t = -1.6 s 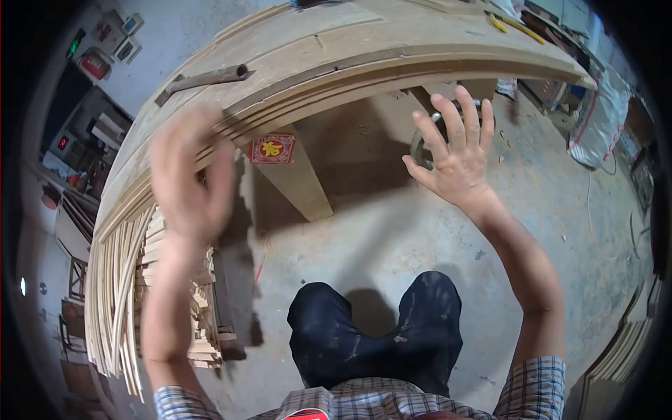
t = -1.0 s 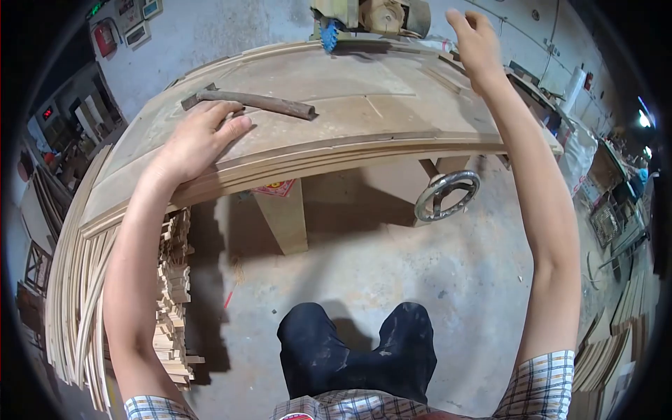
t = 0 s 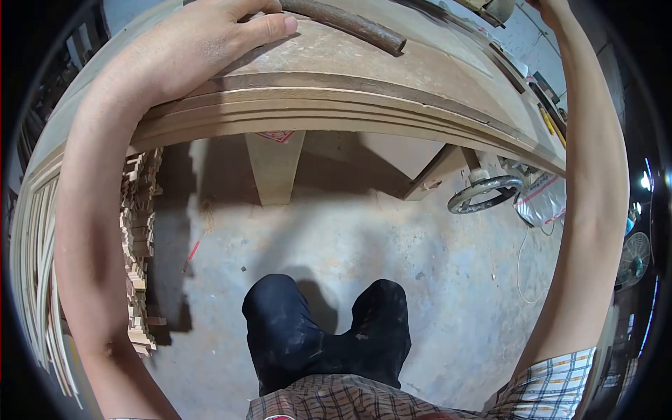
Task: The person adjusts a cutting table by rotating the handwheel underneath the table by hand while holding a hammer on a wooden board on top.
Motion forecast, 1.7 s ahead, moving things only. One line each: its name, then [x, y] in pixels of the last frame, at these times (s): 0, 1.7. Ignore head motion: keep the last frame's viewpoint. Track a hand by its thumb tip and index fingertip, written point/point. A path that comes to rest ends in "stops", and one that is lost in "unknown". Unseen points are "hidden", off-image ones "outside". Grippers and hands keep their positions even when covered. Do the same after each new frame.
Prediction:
left hand: [317, 28]/[268, 8] [288, 21]/[276, 11]

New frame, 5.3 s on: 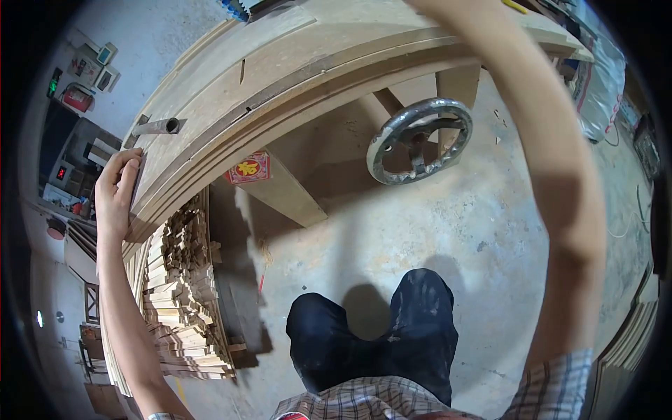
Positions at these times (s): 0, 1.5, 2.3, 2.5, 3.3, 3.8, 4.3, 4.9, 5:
left hand: [133, 162]/[137, 156] [135, 162]/[137, 156] [133, 164]/[134, 158] [129, 167]/[129, 163] [123, 171]/[129, 169] [126, 170]/[130, 165] [125, 173]/[130, 166] [133, 161]/[137, 153] [135, 160]/[139, 152]
right hand: outside [373, 159]/[433, 89] [379, 179]/[383, 106] [378, 186]/[381, 107] [356, 164]/[368, 111] [354, 166]/[362, 121] [352, 191]/[351, 154] [407, 310]/[412, 297] [418, 317]/[422, 303]

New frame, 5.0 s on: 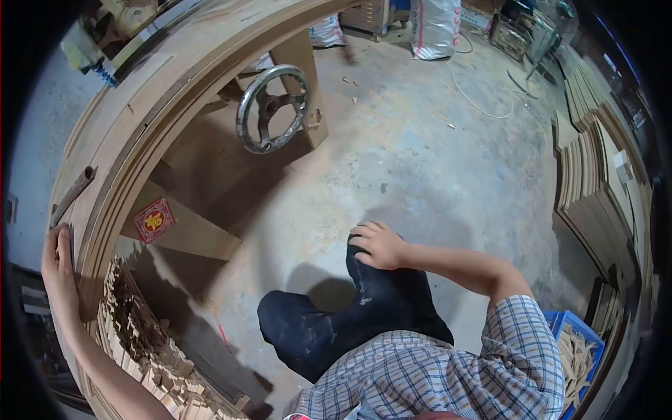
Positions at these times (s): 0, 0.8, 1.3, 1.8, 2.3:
left hand: [63, 231]/[64, 227] [100, 264]/[64, 247] [86, 262]/[64, 246] [74, 275]/[53, 259] outside
right hand: [359, 256]/[355, 243] [342, 261]/[344, 258] [357, 318]/[352, 319] [369, 380]/[373, 368] [349, 392]/[358, 378]

